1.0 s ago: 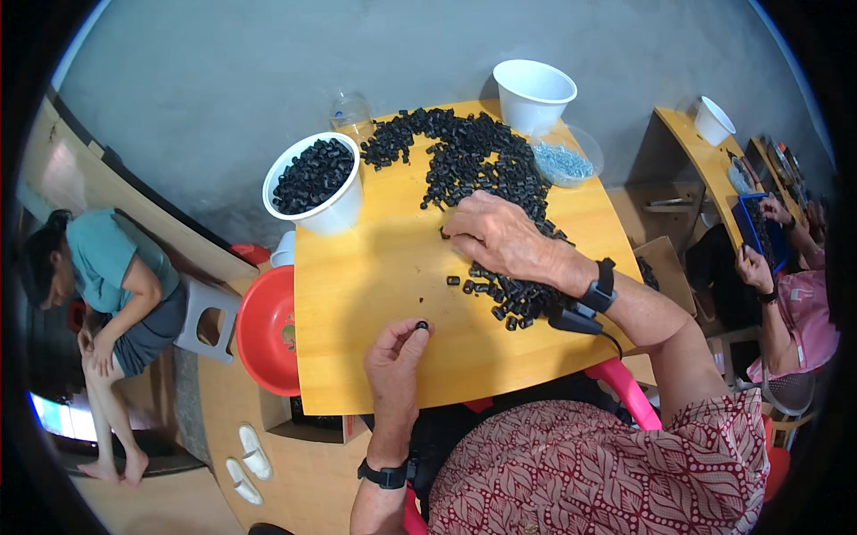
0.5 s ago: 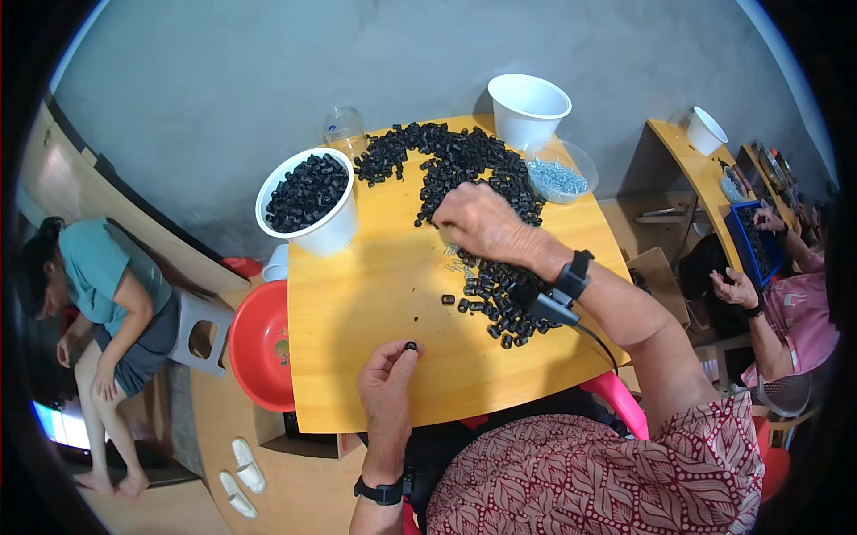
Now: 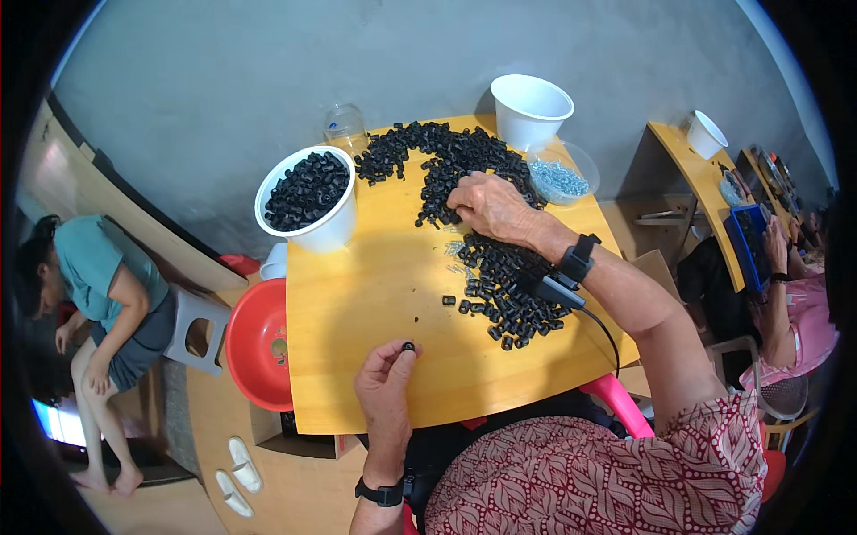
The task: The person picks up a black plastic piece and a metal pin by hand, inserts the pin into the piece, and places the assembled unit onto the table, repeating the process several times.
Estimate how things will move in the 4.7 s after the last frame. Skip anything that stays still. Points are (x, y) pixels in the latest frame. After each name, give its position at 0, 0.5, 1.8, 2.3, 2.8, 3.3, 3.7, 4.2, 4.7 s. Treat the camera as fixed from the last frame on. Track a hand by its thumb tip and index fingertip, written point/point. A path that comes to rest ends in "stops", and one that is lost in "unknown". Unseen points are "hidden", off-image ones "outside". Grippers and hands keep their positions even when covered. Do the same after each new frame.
small black plastic piece: (408, 346) (402, 345) (421, 334) (433, 335) (455, 335) (461, 336) (465, 338) (471, 331) (478, 324)
left hand: (409, 353)/(408, 343) (403, 352)/(401, 341) (422, 343)/(419, 329) (434, 343)/(432, 330) (457, 346)/(452, 325) (463, 345)/(460, 328) (464, 347)/(460, 331) (472, 340)/(473, 326) (474, 335)/(476, 318)
right hand: (462, 210)/(456, 206) (419, 221)/(422, 220) (443, 334)/(436, 326) (462, 332)/(452, 327) (473, 334)/(462, 321) (484, 339)/(470, 324) (488, 343)/(476, 331) (487, 355)/(478, 321) (489, 341)/(487, 311)

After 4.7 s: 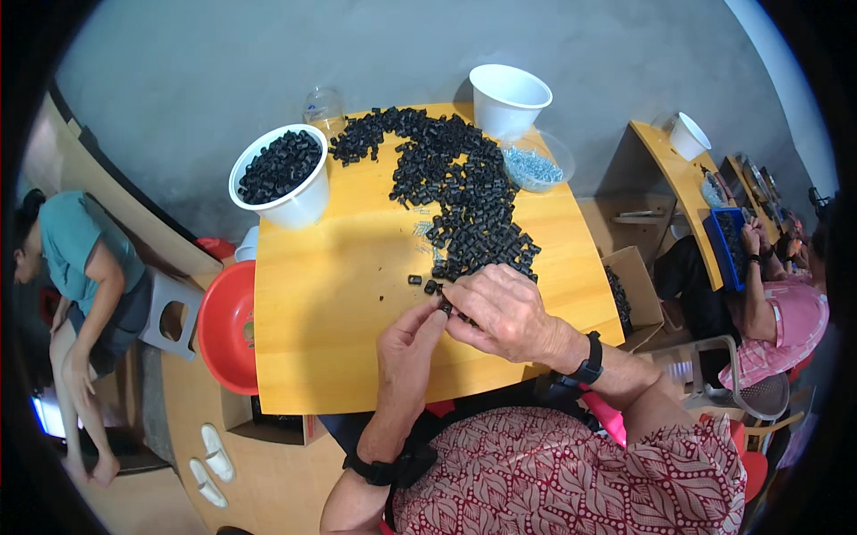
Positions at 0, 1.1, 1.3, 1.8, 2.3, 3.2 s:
small black plastic piece: (443, 305) (436, 285) (428, 299) (207, 385) hidden hidden
left hand: (440, 316)/(443, 299) (430, 296)/(432, 280) (421, 308)/(418, 286) (207, 391)/(204, 381) (226, 413)/(229, 407) (387, 343)/(393, 329)
right hand: (454, 322)/(452, 290) (458, 295)/(470, 285) (450, 308)/(453, 286) (582, 154)/(591, 109) (517, 187)/(506, 146) (421, 291)/(423, 281)

